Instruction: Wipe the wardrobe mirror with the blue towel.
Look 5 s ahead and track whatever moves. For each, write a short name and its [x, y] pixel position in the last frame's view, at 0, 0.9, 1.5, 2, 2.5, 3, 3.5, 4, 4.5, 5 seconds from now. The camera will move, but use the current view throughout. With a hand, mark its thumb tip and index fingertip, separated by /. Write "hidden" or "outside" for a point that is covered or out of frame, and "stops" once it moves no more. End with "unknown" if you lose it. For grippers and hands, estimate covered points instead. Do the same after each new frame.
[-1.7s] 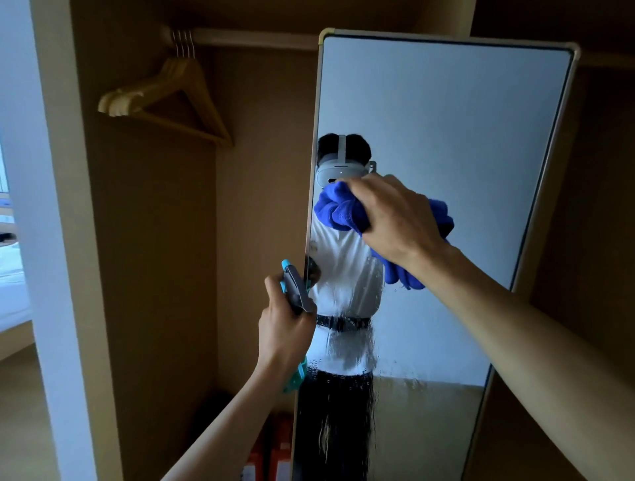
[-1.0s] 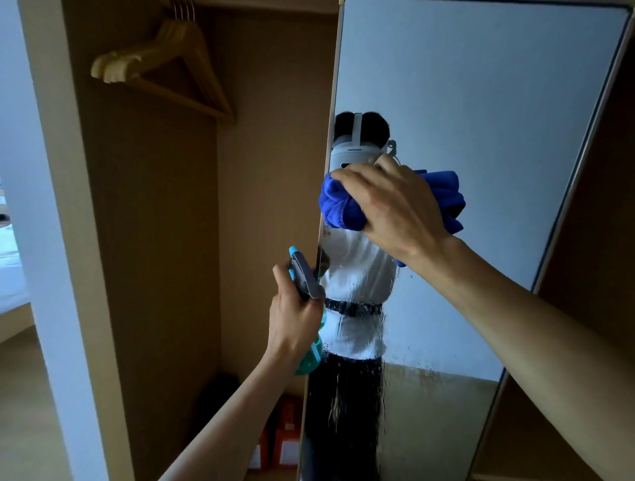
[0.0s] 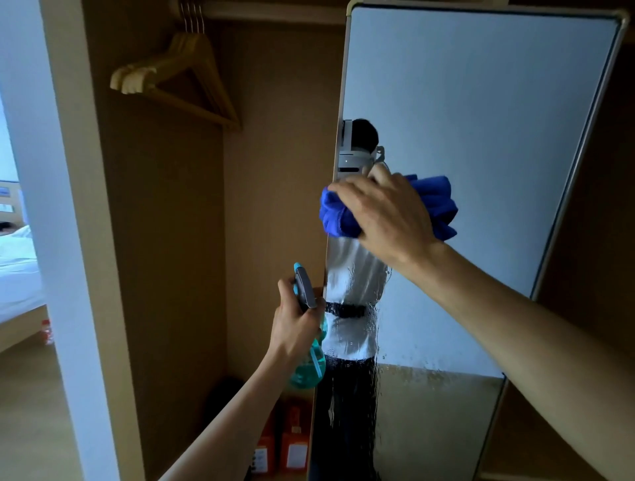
blue towel: [387, 210] [384, 215] [396, 241] [416, 251] [455, 211] [451, 277] [493, 212] [495, 276] [535, 217] [531, 273]
teal spray bottle: [309, 329] [308, 332] [311, 336] [328, 334] [337, 329] [342, 333] [393, 341] [439, 349] [449, 349] [457, 349]
left hand: [317, 299]/[305, 289] [316, 303]/[305, 290] [323, 307]/[310, 293] [332, 312]/[319, 294] [347, 306]/[327, 287] [349, 310]/[330, 292] [404, 325]/[388, 299] [460, 339]/[435, 306] [467, 341]/[446, 305] [469, 341]/[447, 303]
right hand: [364, 217]/[340, 185] [363, 222]/[338, 192] [377, 241]/[357, 203] [394, 255]/[368, 233] [434, 212]/[412, 182] [429, 282]/[405, 257] [465, 219]/[446, 185] [470, 283]/[450, 252] [502, 230]/[488, 193] [504, 282]/[481, 256]

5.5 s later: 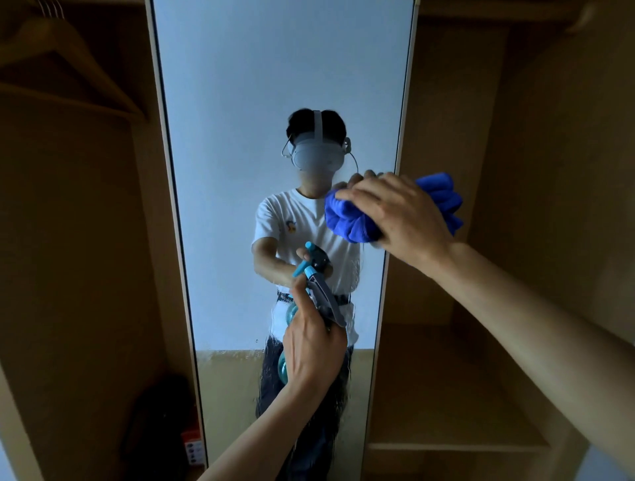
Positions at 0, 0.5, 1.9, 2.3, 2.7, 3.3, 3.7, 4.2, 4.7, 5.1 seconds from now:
blue towel: [392, 211] [367, 267] [370, 241] [297, 246] [203, 256] [338, 234] [365, 233] [283, 239] [196, 260] [235, 237]
teal spray bottle: [312, 325] [309, 324] [167, 301] [164, 302] [165, 306] [170, 306] [169, 307] [168, 309] [159, 310] [166, 322]
left hand: [328, 313]/[307, 280] [324, 316]/[308, 280] [184, 289]/[161, 265] [179, 285]/[158, 265] [175, 284]/[156, 265] [188, 294]/[163, 271] [185, 289]/[161, 270] [176, 292]/[160, 270] [166, 289]/[156, 266] [175, 302]/[163, 285]
right hand: [370, 231]/[346, 196] [373, 256]/[358, 225] [385, 234]/[400, 218] [300, 236]/[312, 208] [206, 256]/[205, 222] [339, 215]/[351, 204] [374, 220]/[391, 212] [281, 233]/[292, 202] [198, 255]/[193, 223] [222, 245]/[197, 210]

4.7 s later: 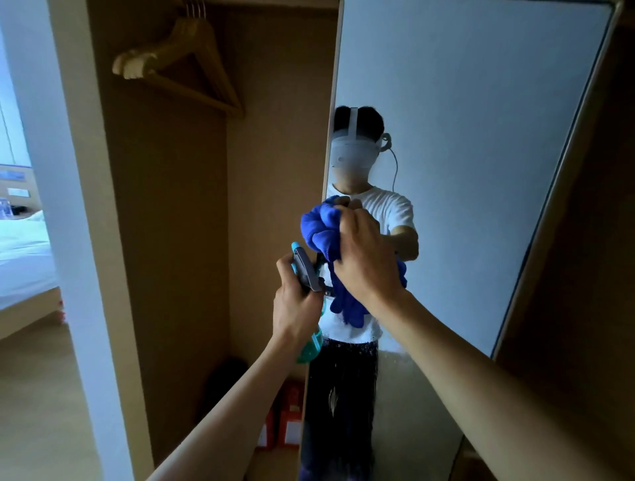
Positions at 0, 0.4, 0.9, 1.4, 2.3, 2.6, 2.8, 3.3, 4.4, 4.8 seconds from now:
blue towel: [340, 258] [382, 239] [366, 294] [380, 242] [419, 232] [420, 299] [424, 283] [451, 277] [484, 306] [517, 257]
teal spray bottle: [309, 303] [306, 313] [302, 319] [297, 337] [317, 332] [320, 334] [323, 336] [326, 334] [329, 347] [327, 352]
left hand: [315, 283]/[305, 261] [313, 295]/[303, 278] [308, 306]/[301, 281] [305, 316]/[297, 298] [325, 312]/[310, 295] [330, 316]/[312, 296] [333, 315]/[315, 296] [336, 319]/[320, 301] [340, 331]/[323, 312] [340, 336]/[321, 315]
right hand: [341, 252]/[341, 222] [366, 245]/[346, 210] [349, 291]/[329, 266] [360, 241]/[343, 213] [397, 236]/[376, 209] [398, 292]/[377, 281] [407, 279]/[383, 262] [429, 276]/[409, 259] [459, 304]/[436, 286] [492, 259]/[476, 227]

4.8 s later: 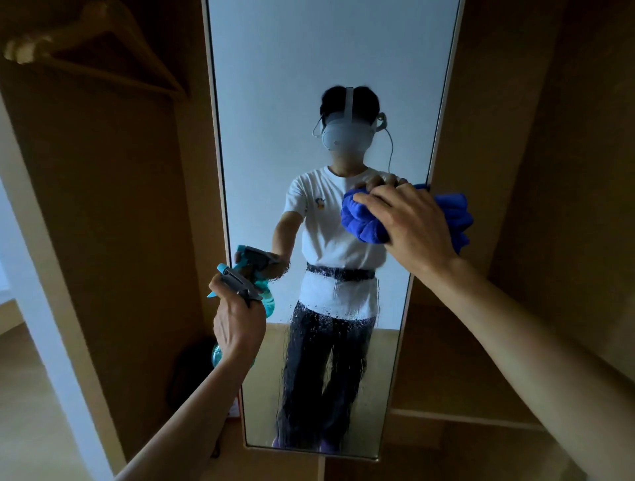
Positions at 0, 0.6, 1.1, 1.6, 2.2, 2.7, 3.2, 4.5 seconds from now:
blue towel: [405, 219] [383, 280] [398, 248] [374, 250] [243, 260] [272, 258] [378, 254] [320, 256]
teal spray bottle: [233, 317] [228, 309] [227, 298] [224, 301] [220, 304] [222, 304] [227, 306] [215, 321]
left hand: [248, 303]/[228, 284] [241, 292]/[222, 279] [241, 281]/[220, 266] [234, 285]/[218, 266] [229, 285]/[214, 266] [233, 283]/[215, 270] [238, 284]/[217, 271] [231, 293]/[215, 288]
right hand: [385, 223]/[365, 192] [386, 276]/[380, 241] [397, 243]/[410, 206] [379, 240]/[382, 222] [239, 251]/[240, 224] [280, 257]/[279, 222] [384, 248]/[389, 217] [316, 257]/[303, 221]

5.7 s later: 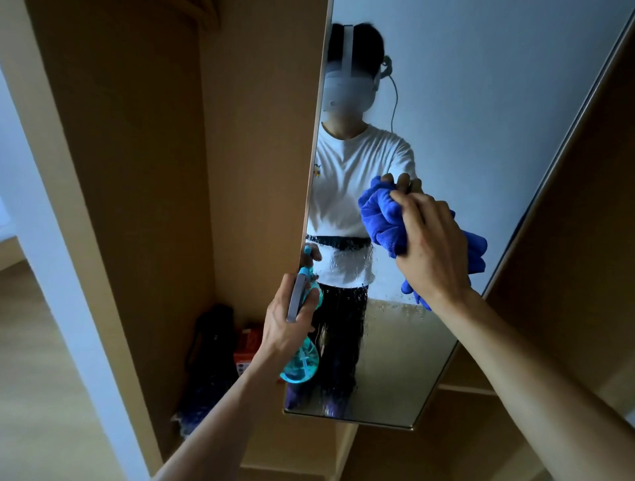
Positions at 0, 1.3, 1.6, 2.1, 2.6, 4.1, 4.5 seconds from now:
blue towel: [412, 238] [357, 246] [353, 296] [384, 242] [358, 235] [409, 269] [426, 254]
teal spray bottle: [300, 332] [282, 336] [281, 334] [288, 335] [286, 335] [302, 350] [317, 347]
left hand: [313, 289]/[304, 293] [294, 299]/[291, 291] [292, 299]/[293, 287] [297, 297]/[293, 291] [297, 298]/[294, 291] [322, 313]/[313, 303] [331, 313]/[322, 298]
right hand: [410, 235]/[400, 195] [336, 248]/[315, 217] [327, 293]/[311, 275] [363, 245]/[347, 210] [332, 232]/[313, 212] [385, 270]/[365, 243] [400, 258]/[382, 228]

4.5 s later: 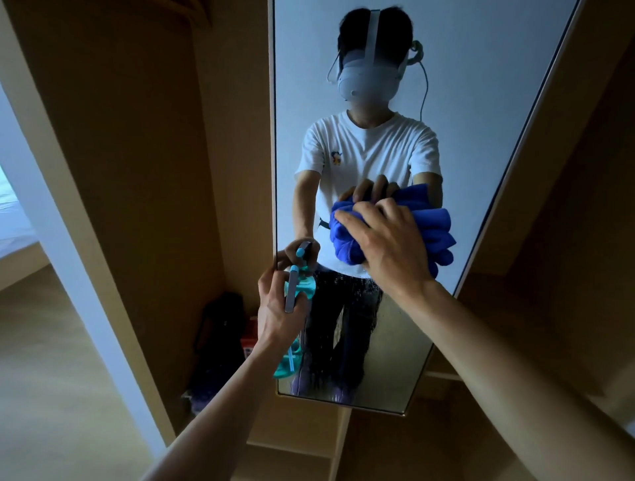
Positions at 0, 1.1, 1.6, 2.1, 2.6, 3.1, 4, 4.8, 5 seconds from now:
blue towel: [391, 235] [416, 276] [457, 240] [442, 298] [470, 271] [449, 286] [419, 260] [318, 259] [377, 262]
teal spray bottle: [289, 327] [301, 329] [303, 326] [309, 332] [306, 331] [305, 332] [285, 324] [272, 324] [281, 326]
left hand: [303, 296]/[296, 281] [311, 300]/[305, 284] [314, 299]/[308, 275] [318, 307]/[313, 282] [315, 306]/[310, 281] [313, 305]/[314, 281] [306, 299]/[300, 274] [291, 298]/[286, 283] [295, 298]/[291, 283]
right hand: [366, 240]/[347, 210] [394, 278]/[374, 256] [432, 246]/[413, 212] [421, 295]/[398, 276] [444, 272]/[429, 238] [448, 286]/[447, 244] [422, 246]/[425, 241] [319, 255]/[322, 221] [381, 256]/[385, 231]

